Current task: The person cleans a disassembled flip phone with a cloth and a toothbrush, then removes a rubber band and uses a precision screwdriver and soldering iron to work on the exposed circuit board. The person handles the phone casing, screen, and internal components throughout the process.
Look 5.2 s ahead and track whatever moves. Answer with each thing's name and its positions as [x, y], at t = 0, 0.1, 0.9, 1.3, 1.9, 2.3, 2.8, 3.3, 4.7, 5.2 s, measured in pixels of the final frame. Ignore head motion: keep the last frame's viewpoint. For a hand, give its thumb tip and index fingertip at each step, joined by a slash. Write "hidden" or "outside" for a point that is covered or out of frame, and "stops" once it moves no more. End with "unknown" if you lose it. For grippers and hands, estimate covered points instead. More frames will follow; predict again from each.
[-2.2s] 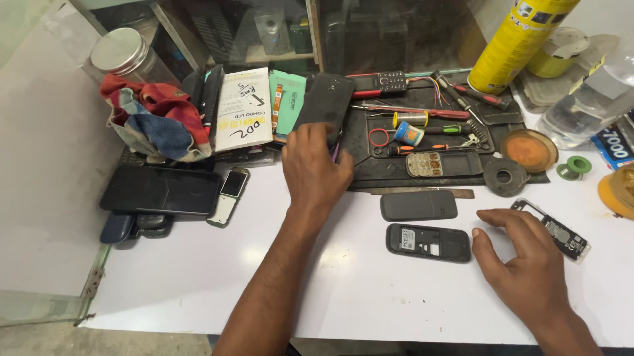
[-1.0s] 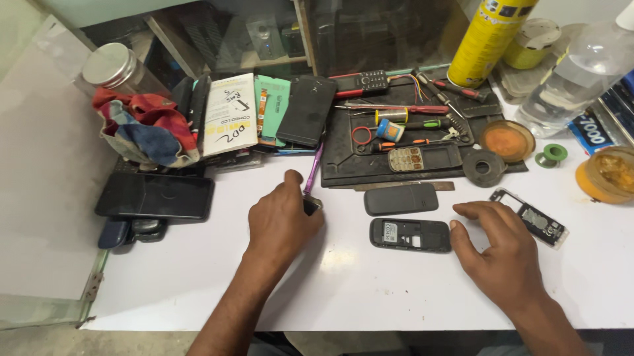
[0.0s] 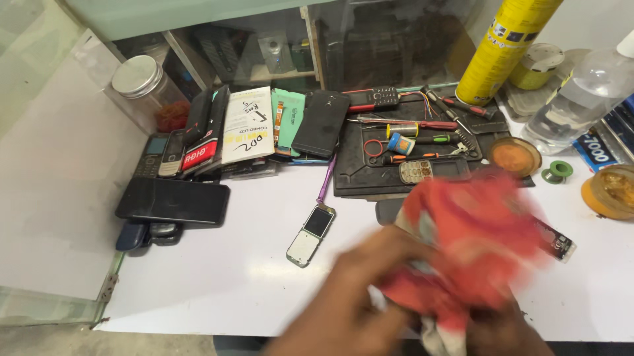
phone circuit board with screen and white keypad: [310, 235] [310, 235] [310, 235] [310, 235] [320, 234] [332, 235] [408, 273] hidden [415, 263] [417, 290]
red, blue and beige cloth: [466, 247] [456, 279] [502, 322] [485, 318] [518, 298] [519, 288] [514, 259] [427, 271] [409, 308] [425, 254]
left hand: [404, 295]/[422, 262] [444, 312]/[449, 274] [472, 343]/[464, 323] [477, 337]/[459, 287] [346, 243]/[318, 225] [361, 242]/[339, 229] [401, 253]/[408, 243] [386, 253]/[423, 241] [359, 250]/[412, 248] [369, 251]/[423, 251]
right hand: [437, 289]/[451, 209] [448, 310]/[443, 243] [498, 350]/[522, 294] [482, 341]/[494, 289] [506, 310]/[541, 274] [514, 296]/[538, 262] [473, 269]/[494, 232] [416, 283]/[410, 236] [405, 320]/[397, 264] [415, 270]/[415, 228]

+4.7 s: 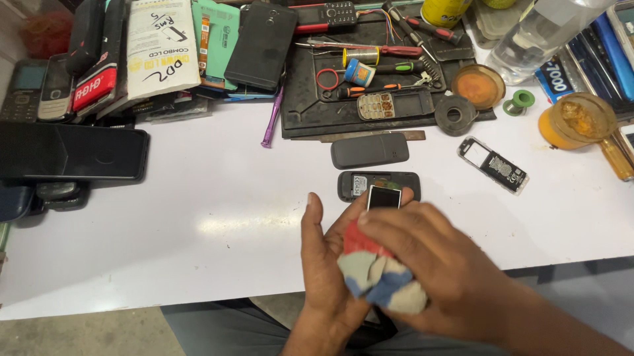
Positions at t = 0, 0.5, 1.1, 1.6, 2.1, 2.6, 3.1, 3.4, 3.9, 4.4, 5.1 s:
phone circuit board with screen and white keypad: [381, 210] [396, 247] [370, 209] [324, 238] [276, 222] [251, 170] [278, 218] [288, 203] [296, 202] [286, 221] [242, 200]
red, blue and beige cloth: [379, 269] [403, 202] [407, 255] [360, 188] outside stops
black phone housing with white label: [377, 185] [377, 185] [377, 185] [377, 185] [377, 185] [307, 150] [356, 169] [328, 156] stops
left hand: [308, 202]/[388, 194] [325, 201]/[403, 197] [305, 194]/[381, 183] [292, 193]/[357, 187] [281, 201]/[331, 195] [267, 176]/[299, 159] [267, 203]/[297, 182] [283, 202]/[309, 176] [303, 215]/[301, 193] [299, 240]/[280, 168] [283, 225]/[260, 168]
right hand: [380, 302]/[369, 222] [395, 226]/[397, 159] [396, 284]/[385, 215] [344, 216]/[354, 172] [108, 50]/[113, 1] [352, 171]/[353, 136] [387, 187]/[386, 147] [327, 247]/[336, 194] [343, 224]/[342, 185] [342, 233]/[333, 195] [381, 196]/[385, 180]

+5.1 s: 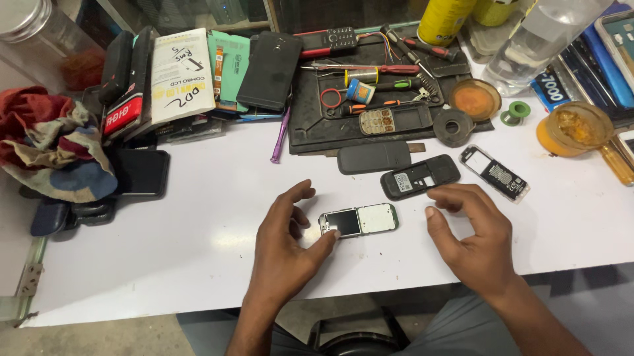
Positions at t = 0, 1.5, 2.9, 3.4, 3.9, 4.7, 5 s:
phone circuit board with screen and white keypad: [359, 221] [359, 221] [359, 221] [359, 221] [359, 221] [359, 221] [331, 207]
blue toothbrush: hidden outside outside outside outside outside [575, 191]
left hand: [333, 238]/[310, 183] [285, 134]/[275, 134] [263, 128]/[257, 120] [251, 132]/[243, 125] [247, 132]/[239, 124] [307, 223]/[296, 176] [319, 245]/[299, 185]
right hand: [429, 209]/[433, 193] [405, 213]/[410, 200] [409, 208]/[413, 196] [398, 211]/[402, 200] [493, 197]/[504, 182] outside [578, 239]/[568, 233]

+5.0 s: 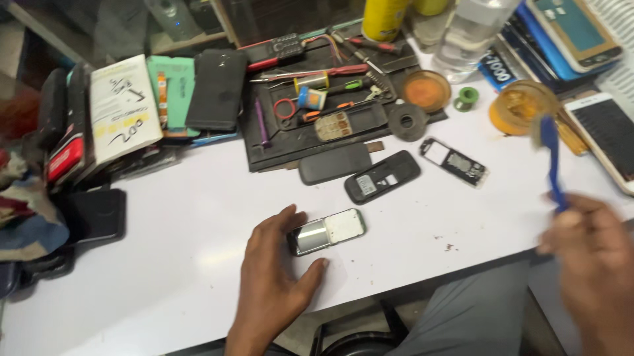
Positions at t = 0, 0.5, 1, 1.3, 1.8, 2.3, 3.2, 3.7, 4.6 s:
phone circuit board with screen and white keypad: [326, 232] [310, 230] [312, 230] [308, 228] [309, 229] stops
blue toothbrush: [554, 173] [364, 237] [320, 246] [329, 252] [313, 239] [320, 241] [350, 236] [326, 229] [305, 241]
left hand: [321, 262]/[291, 206] [320, 254]/[284, 210] [329, 249]/[295, 205] [326, 250]/[292, 208] [325, 248]/[291, 208] stops
right hand: [565, 214]/[554, 208] [425, 261]/[412, 240] [392, 285]/[371, 248] [404, 298]/[384, 267] [388, 290]/[369, 254] [395, 282]/[379, 247] [417, 287]/[403, 267] [399, 276]/[382, 243] [380, 284]/[362, 250]

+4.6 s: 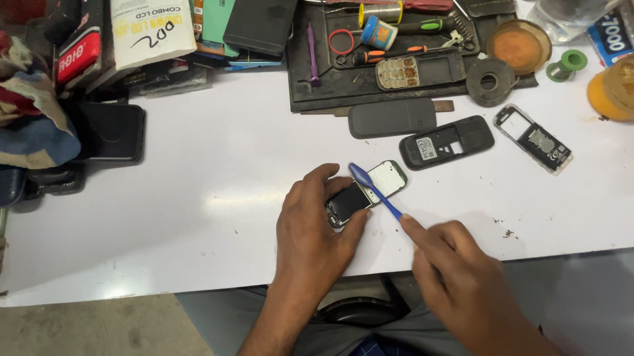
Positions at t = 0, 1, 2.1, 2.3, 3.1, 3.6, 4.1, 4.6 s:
phone circuit board with screen and white keypad: [367, 194] [365, 195] [363, 193] [363, 192] [383, 189] [388, 190] [352, 176] [355, 192]
blue toothbrush: [388, 206] [419, 190] [478, 208] [472, 206] [460, 167] [456, 164] [434, 166] [412, 162]
black phone housing with white label: [447, 142] [447, 142] [462, 137] stops
left hand: [364, 214]/[334, 167] [364, 215]/[332, 168] [350, 232]/[310, 173] [340, 233]/[306, 176] [320, 180]/[305, 102] [339, 158]/[368, 109] [316, 151]/[372, 157] [282, 155]/[376, 158]
right hand: [420, 262]/[407, 223] [444, 254]/[433, 215] [491, 238]/[493, 211] [483, 235]/[491, 212] [468, 200]/[430, 198] [430, 222]/[419, 224] [452, 194]/[427, 188] [432, 178]/[437, 163]

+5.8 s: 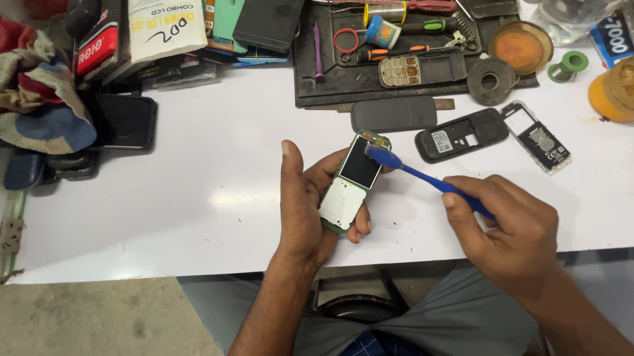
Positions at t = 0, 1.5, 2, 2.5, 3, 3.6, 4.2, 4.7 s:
phone circuit board with screen and white keypad: [354, 184] [360, 187] [359, 187] [361, 187] [373, 203] [366, 173] stops
blue toothbrush: [428, 180] [444, 161] [459, 181] [449, 167] [467, 141] [433, 155] [412, 177] [414, 183]
left hand: [283, 146]/[372, 152] [324, 151]/[380, 156] [323, 149]/[381, 155] [334, 164]/[380, 155] [355, 216]/[374, 196] [333, 175]/[350, 161] [362, 193]/[370, 174] [363, 192]/[373, 179]
right hand: [443, 198]/[448, 184] [457, 174]/[461, 158] [478, 193]/[481, 177] [467, 180]/[470, 162] [459, 186]/[451, 174] [419, 204]/[413, 204] [398, 221]/[395, 219] [409, 226]/[401, 225]

